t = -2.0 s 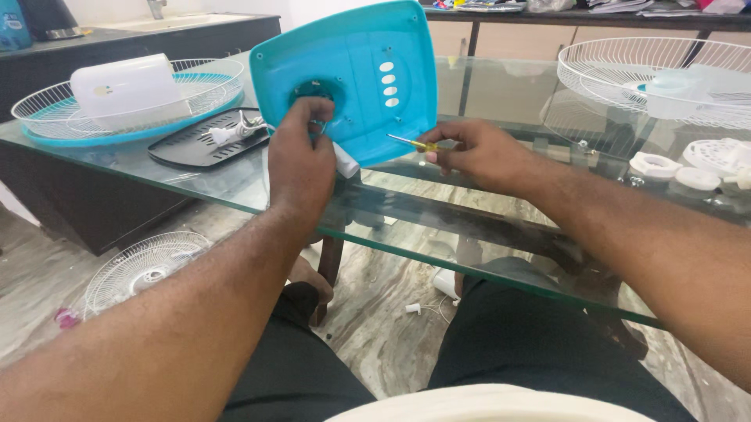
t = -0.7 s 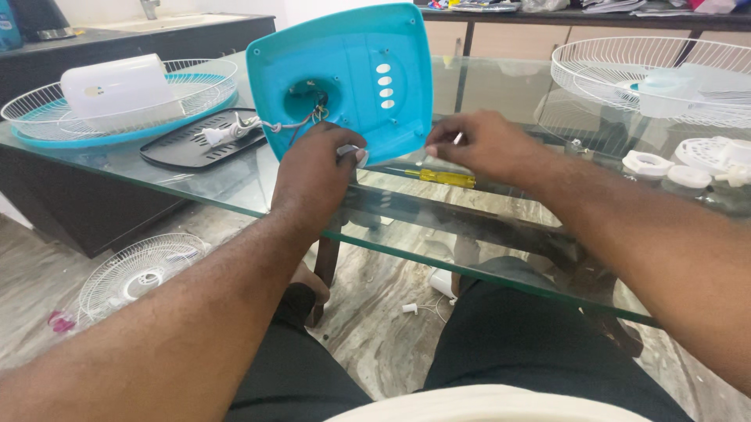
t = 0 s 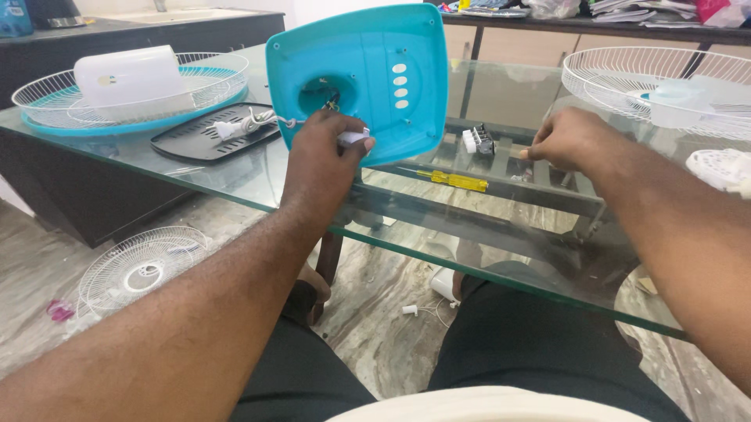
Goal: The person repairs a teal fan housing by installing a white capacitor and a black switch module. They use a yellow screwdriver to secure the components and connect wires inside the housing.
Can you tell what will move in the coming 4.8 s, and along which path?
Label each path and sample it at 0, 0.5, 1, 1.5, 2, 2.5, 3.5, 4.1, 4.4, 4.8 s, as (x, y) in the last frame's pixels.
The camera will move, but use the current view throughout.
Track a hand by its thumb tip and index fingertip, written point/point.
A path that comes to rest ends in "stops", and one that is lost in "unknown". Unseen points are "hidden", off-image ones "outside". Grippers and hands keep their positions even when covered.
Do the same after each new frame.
white cylindrical capacitor: (354, 140) (354, 139) (343, 123) (341, 91) (346, 99) (362, 95) (358, 96) (361, 95) stops
small metal screw: hidden hidden hidden hidden (473, 121) (457, 130) hidden hidden hidden hidden
left hand: (370, 144)/(364, 130) (372, 150)/(364, 126) (356, 134)/(345, 106) (356, 95)/(341, 89) (362, 96)/(338, 65) (365, 85)/(362, 73) (362, 90)/(342, 68) (359, 90)/(366, 67) (355, 77)/(361, 67) (357, 75)/(364, 70)
right hand: (527, 159)/(540, 151) (529, 154)/(531, 151) (523, 146)/(530, 141) (519, 120)/(519, 116) (478, 115)/(476, 110) (459, 128)/(458, 120) (451, 138)/(448, 133) (457, 150)/(432, 135) stops

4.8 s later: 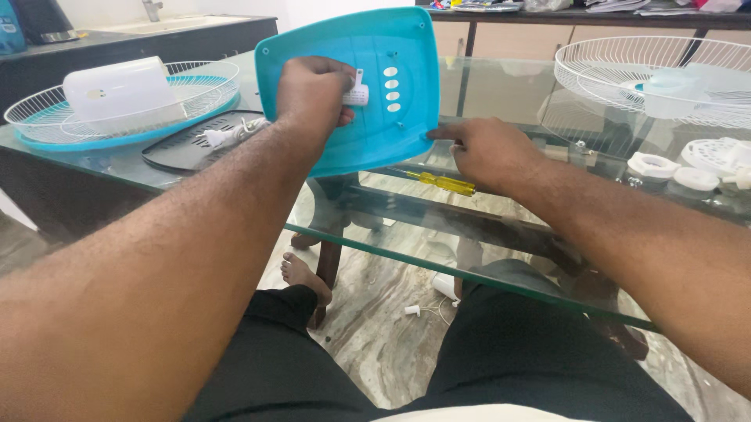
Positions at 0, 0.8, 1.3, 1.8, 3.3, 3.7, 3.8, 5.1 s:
white cylindrical capacitor: (357, 95) (348, 99) (360, 112) (362, 120) (359, 107) stops
small metal screw: hidden hidden (391, 115) (391, 120) (382, 121) (381, 121) (382, 123) (373, 79)
left hand: (348, 78)/(355, 73) (348, 79)/(344, 71) (365, 100)/(358, 99) (378, 120)/(364, 109) (374, 105)/(363, 95) (367, 106)/(359, 97) (366, 102)/(356, 93) (365, 99)/(363, 93)
right hand: (456, 148)/(428, 136) (436, 131)/(441, 126) (400, 110)/(396, 102) (397, 113)/(394, 105) (388, 123)/(386, 117) (387, 125)/(384, 119) (386, 127)/(384, 121) (375, 81)/(376, 77)

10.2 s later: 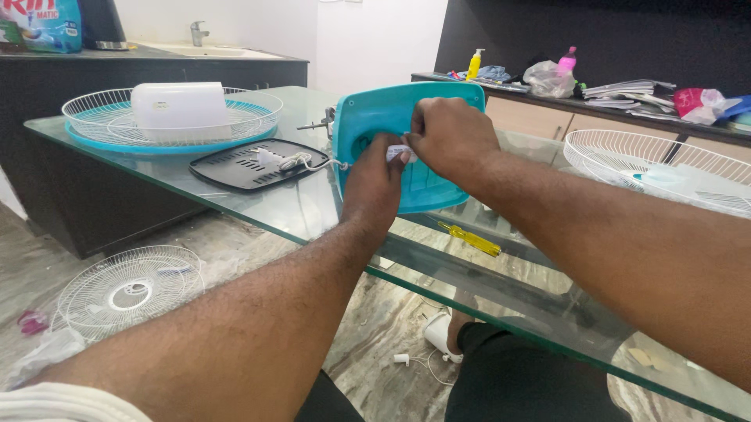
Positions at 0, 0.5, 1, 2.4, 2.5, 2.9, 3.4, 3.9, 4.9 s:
yellow screwdriver: (468, 238) (468, 238) (468, 238) (457, 173) (455, 162) (449, 152) stops
left hand: (405, 151)/(402, 147) (404, 152)/(402, 146) (402, 153)/(399, 142) (400, 154)/(404, 126) stops
right hand: (408, 139)/(421, 135) (409, 136)/(420, 142) (406, 136)/(413, 133) (462, 181)/(466, 179) (455, 166)/(459, 161) (449, 155)/(449, 146) (442, 155)/(445, 142) stops

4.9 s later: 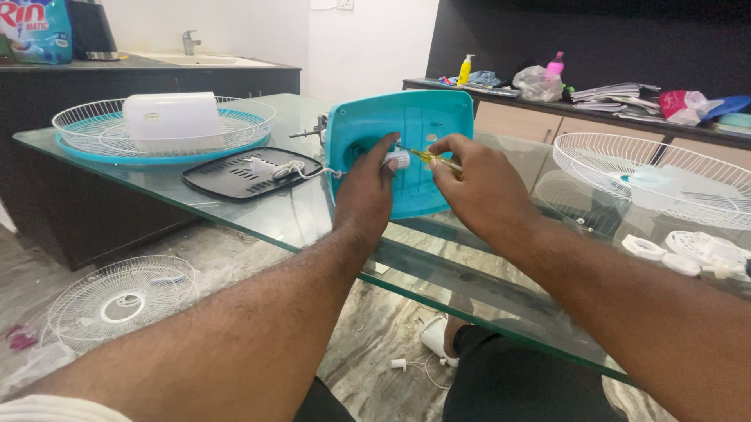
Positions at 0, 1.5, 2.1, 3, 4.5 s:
left hand: (393, 161)/(396, 133) (392, 162)/(395, 134) (394, 163)/(396, 136) (394, 166)/(387, 132) (362, 128)/(401, 102)

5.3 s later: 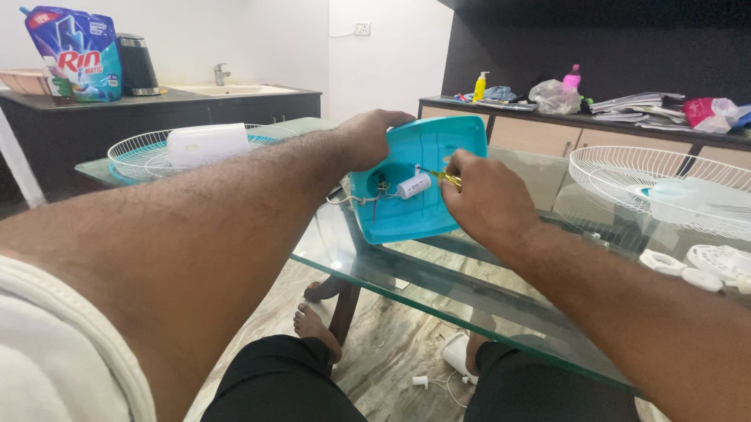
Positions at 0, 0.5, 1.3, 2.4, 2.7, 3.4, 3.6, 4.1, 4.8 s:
left hand: (379, 147)/(414, 123) (382, 146)/(413, 124) (380, 149)/(415, 124) (377, 150)/(412, 127) (378, 152)/(411, 127) (382, 152)/(412, 126) (383, 152)/(412, 127) (381, 158)/(412, 127) (390, 157)/(412, 127)
right hand: (443, 181)/(453, 174) (443, 186)/(456, 183) (437, 183)/(448, 181) (432, 178)/(430, 191) (444, 176)/(428, 187) (433, 178)/(430, 186) (440, 172)/(423, 189) (437, 178)/(441, 187) (434, 183)/(442, 193)

